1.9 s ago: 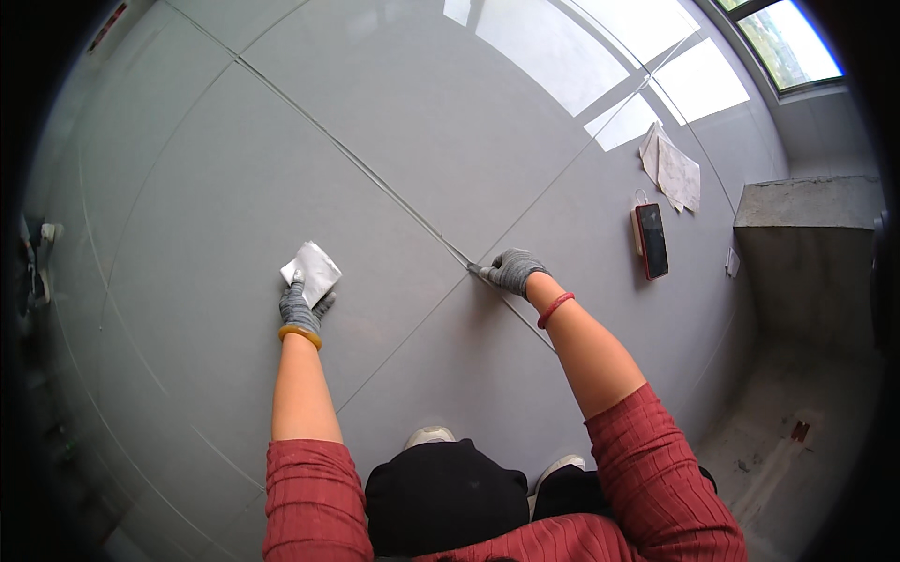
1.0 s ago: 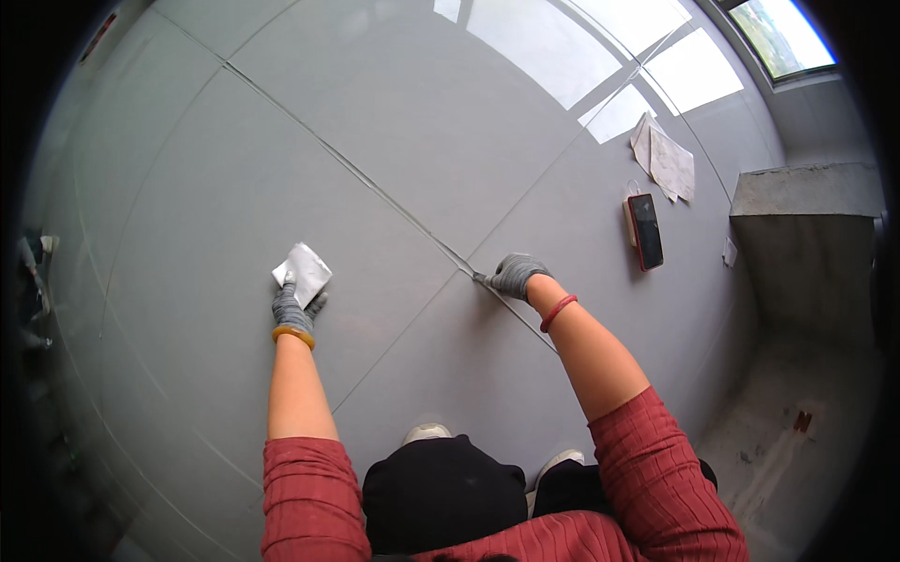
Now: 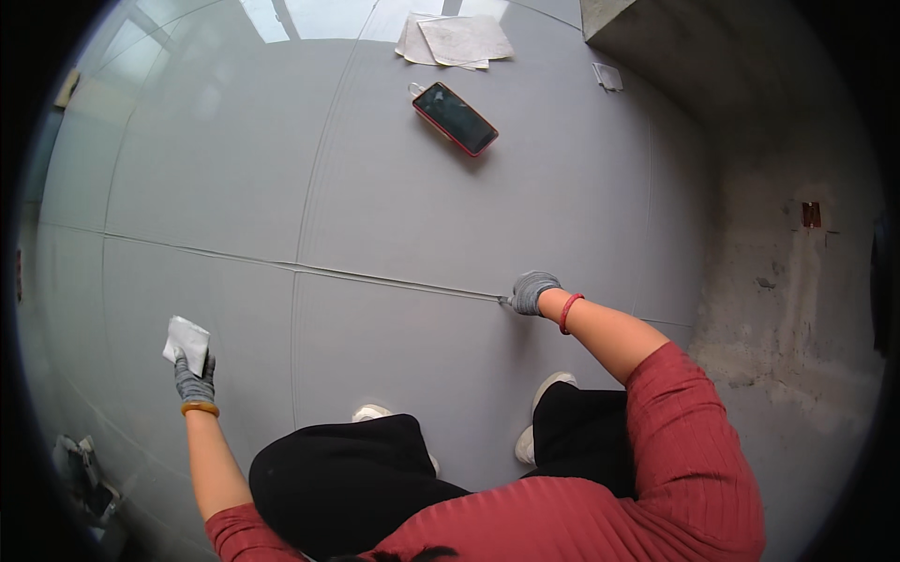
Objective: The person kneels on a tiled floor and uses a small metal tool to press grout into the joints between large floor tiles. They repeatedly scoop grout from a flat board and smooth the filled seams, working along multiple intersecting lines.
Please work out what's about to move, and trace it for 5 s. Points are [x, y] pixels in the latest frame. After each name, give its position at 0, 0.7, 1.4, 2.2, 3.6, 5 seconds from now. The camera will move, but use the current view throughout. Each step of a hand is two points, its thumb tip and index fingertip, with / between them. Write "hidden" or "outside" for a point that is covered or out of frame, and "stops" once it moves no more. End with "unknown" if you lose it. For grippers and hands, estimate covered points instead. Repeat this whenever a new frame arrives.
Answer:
folded white wipe: [187, 341] [468, 349] [535, 337] [454, 359] [436, 358] [430, 362]
small metal grout tool: [505, 301] [566, 329] [553, 349] [536, 324] [595, 326] [622, 328]
left hand: [175, 346]/[185, 344] [467, 343]/[454, 343] [531, 340]/[523, 333] [447, 354]/[438, 354] [428, 353]/[420, 354] [424, 354]/[416, 353]
right hand: [506, 302]/[528, 301] [573, 332]/[579, 338] [570, 353]/[568, 353] [541, 325]/[544, 333] [598, 327]/[609, 333] [628, 327]/[639, 327]

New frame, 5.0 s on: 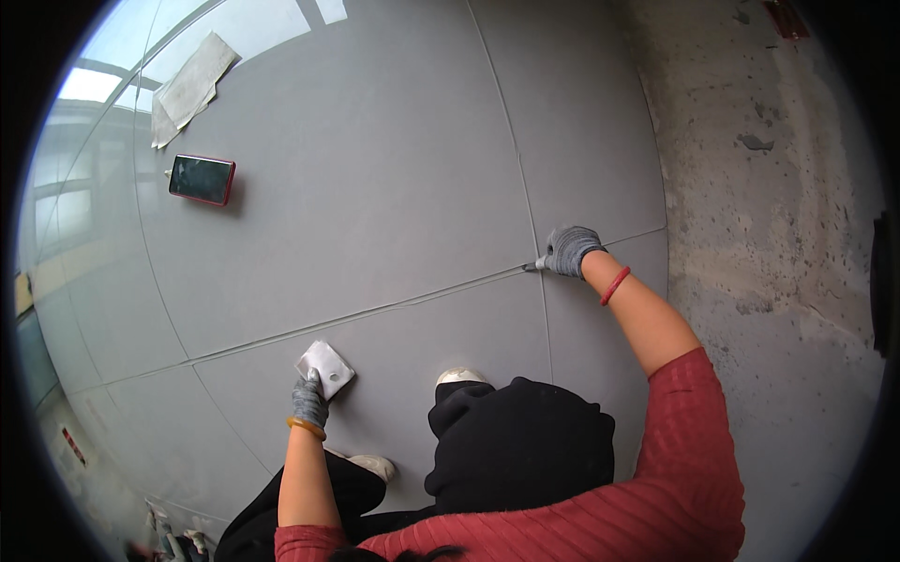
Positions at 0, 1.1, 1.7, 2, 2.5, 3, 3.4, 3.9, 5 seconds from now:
folded white wipe: [326, 368] [326, 368] [324, 367] [321, 367] [316, 365] [310, 371] [308, 371] [306, 371] [314, 364]
small metal grout tool: [530, 267] [547, 262] [596, 249] [631, 240] [652, 241] [651, 234] [651, 238] [654, 239] [513, 275]
left hand: [311, 366]/[315, 363] [309, 367]/[313, 363] [309, 366]/[312, 360] [306, 365]/[309, 362] [302, 363]/[303, 359] [293, 367]/[307, 360] [292, 368]/[302, 362] [291, 370]/[301, 364] [299, 364]/[310, 360]
right hand: [536, 266]/[562, 256] [556, 259]/[577, 253] [602, 247]/[621, 242] [637, 236]/[648, 233] [653, 236]/[641, 245] [653, 229]/[639, 232] [655, 239]/[645, 236] [656, 234]/[654, 239] [523, 274]/[527, 287]

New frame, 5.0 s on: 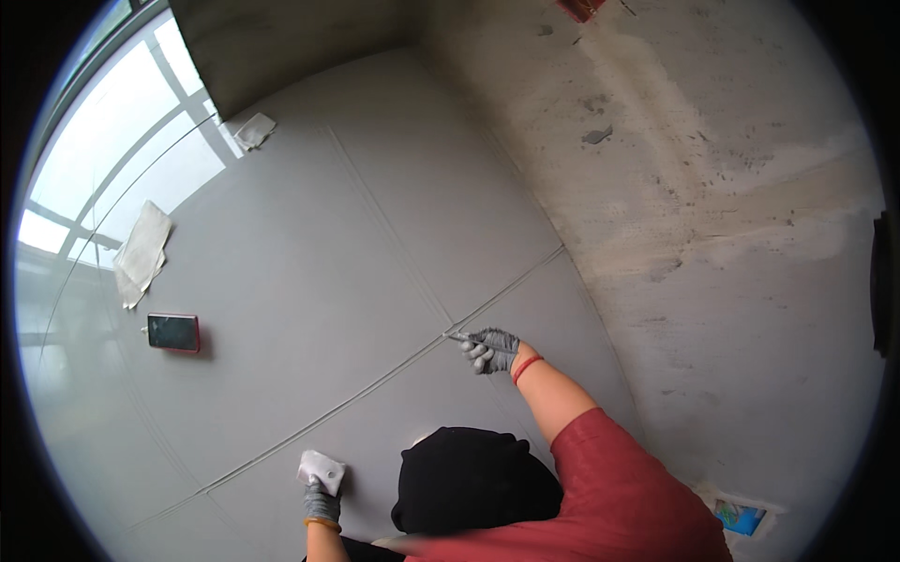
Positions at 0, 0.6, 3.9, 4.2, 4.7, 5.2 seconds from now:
folded white wipe: [322, 471] [320, 452] hidden hidden hidden hidden
small metal grout tool: [456, 336] [331, 452] hidden hidden hidden hidden
left hand: [308, 474]/[317, 469] [308, 464]/[320, 445] unknown
right hand: [463, 332]/[470, 341] [340, 461]/[350, 456] unknown

